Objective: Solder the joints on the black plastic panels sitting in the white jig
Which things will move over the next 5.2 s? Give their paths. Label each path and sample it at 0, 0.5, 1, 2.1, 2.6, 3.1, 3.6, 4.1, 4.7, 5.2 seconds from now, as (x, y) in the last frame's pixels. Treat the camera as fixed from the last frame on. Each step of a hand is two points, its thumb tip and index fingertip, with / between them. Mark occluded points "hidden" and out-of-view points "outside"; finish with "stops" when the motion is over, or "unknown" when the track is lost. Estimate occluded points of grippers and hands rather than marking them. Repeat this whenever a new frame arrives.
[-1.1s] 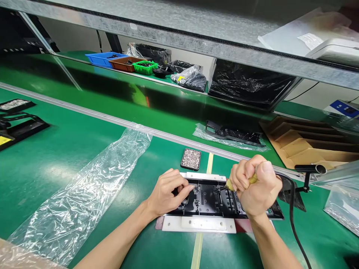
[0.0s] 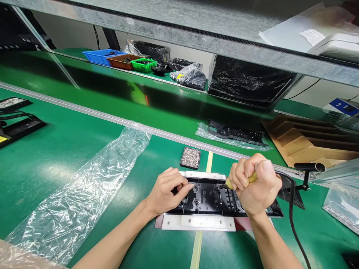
left hand: (190, 184)/(185, 190) (190, 184)/(184, 190) (190, 184)/(184, 190) (191, 184)/(184, 190) (190, 184)/(185, 190) (191, 184)/(185, 190) (191, 184)/(185, 189) (191, 184)/(191, 184) (192, 184)/(190, 187) (192, 184)/(190, 187)

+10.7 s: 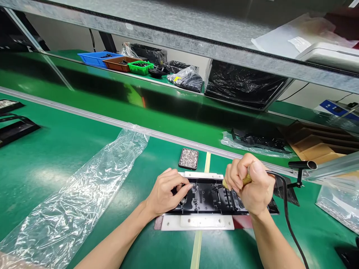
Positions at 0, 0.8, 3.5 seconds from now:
yellow-handled corded soldering iron: (238, 181) (258, 185) (177, 171)
left hand: (190, 184)/(188, 188) (190, 182)/(189, 186) (180, 179)/(184, 175)
right hand: (248, 160)/(245, 178) (303, 155)/(281, 187) (188, 164)/(184, 150)

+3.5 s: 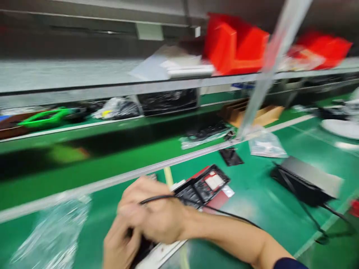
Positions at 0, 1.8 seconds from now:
yellow-handled corded soldering iron: (135, 211) (145, 208)
left hand: (163, 209)/(164, 202) (131, 219)/(163, 198)
right hand: (142, 196)/(135, 183) (145, 219)/(129, 184)

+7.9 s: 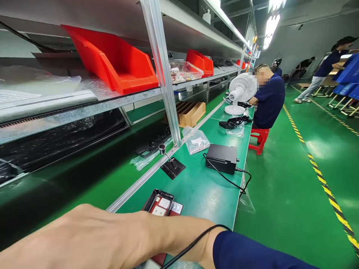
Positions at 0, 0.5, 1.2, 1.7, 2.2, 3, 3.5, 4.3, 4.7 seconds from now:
yellow-handled corded soldering iron: hidden hidden outside (130, 260) (135, 245) (136, 239) stops

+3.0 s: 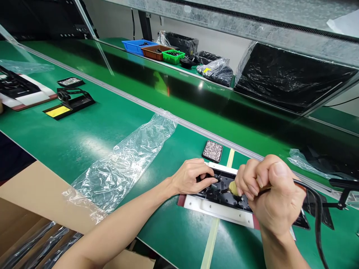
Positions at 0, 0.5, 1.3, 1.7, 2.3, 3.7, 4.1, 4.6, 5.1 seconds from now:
right hand: (270, 160)/(264, 186) (272, 162)/(264, 190) (275, 163)/(263, 190) (275, 163)/(264, 189) (278, 163)/(264, 190) (279, 166)/(266, 195) (273, 165)/(261, 193) (273, 167)/(258, 193) (275, 166)/(261, 191)

